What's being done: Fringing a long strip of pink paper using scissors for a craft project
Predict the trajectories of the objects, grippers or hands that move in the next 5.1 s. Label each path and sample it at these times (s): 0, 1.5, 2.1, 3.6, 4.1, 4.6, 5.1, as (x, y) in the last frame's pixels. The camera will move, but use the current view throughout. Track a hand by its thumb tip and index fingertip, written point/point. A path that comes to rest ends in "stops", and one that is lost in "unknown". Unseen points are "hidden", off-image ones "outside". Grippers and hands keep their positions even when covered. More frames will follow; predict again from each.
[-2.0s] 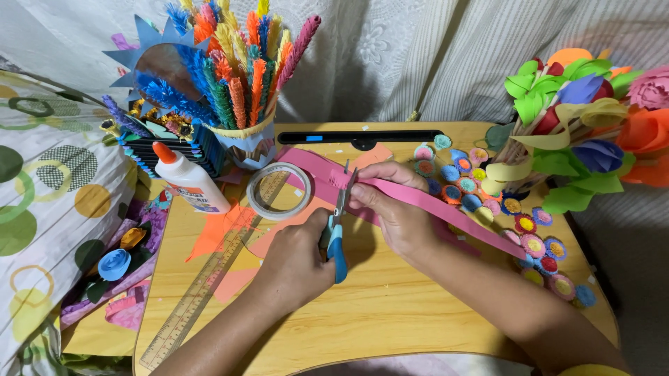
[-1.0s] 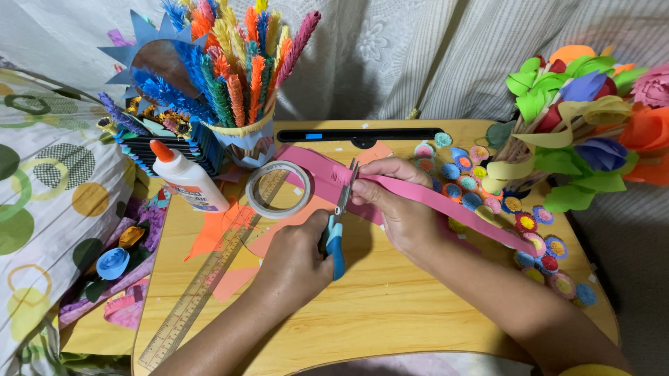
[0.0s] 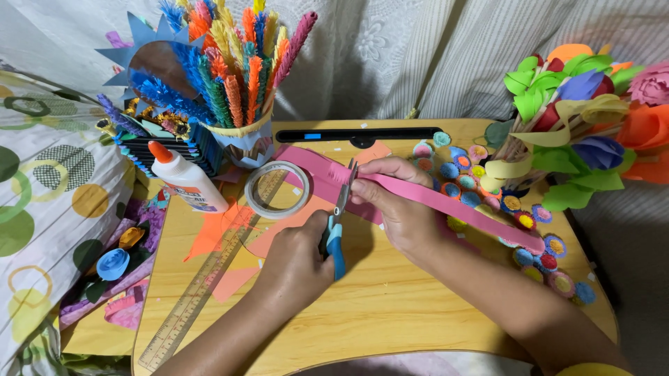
long pink paper strip: (439, 202) (440, 201) (443, 205) (443, 205) (444, 205) (452, 206) (459, 210)

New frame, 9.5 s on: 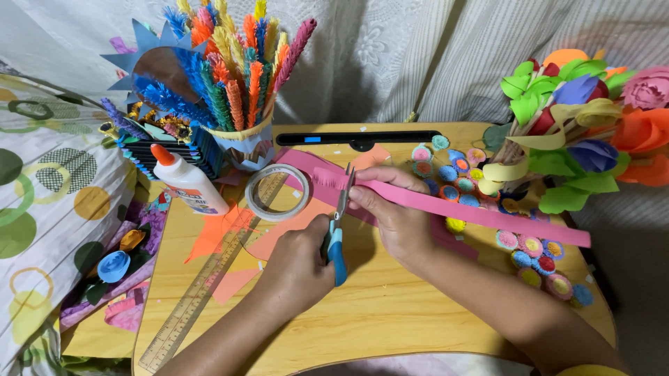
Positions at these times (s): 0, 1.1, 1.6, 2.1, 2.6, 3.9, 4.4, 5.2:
long pink paper strip: (454, 211) (468, 216) (467, 216) (469, 217) (471, 220) (466, 214) (467, 215) (471, 223)

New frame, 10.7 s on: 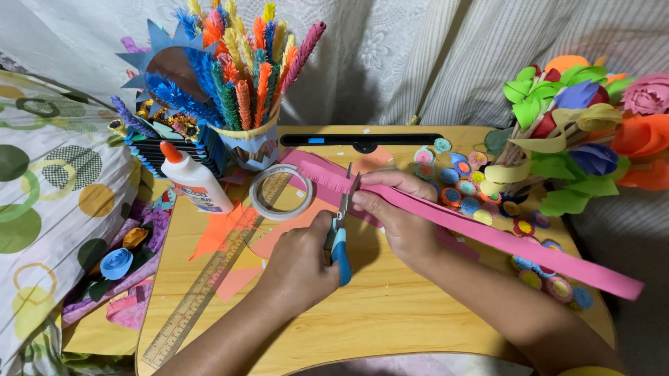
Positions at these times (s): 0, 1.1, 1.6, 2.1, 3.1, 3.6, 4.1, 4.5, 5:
long pink paper strip: (470, 228) (462, 216) (470, 222) (462, 225) stops
right hand: (356, 197)/(362, 181) (368, 198)/(369, 184) (372, 191)/(372, 177) (361, 200)/(366, 184) (357, 195)/(366, 184) stops

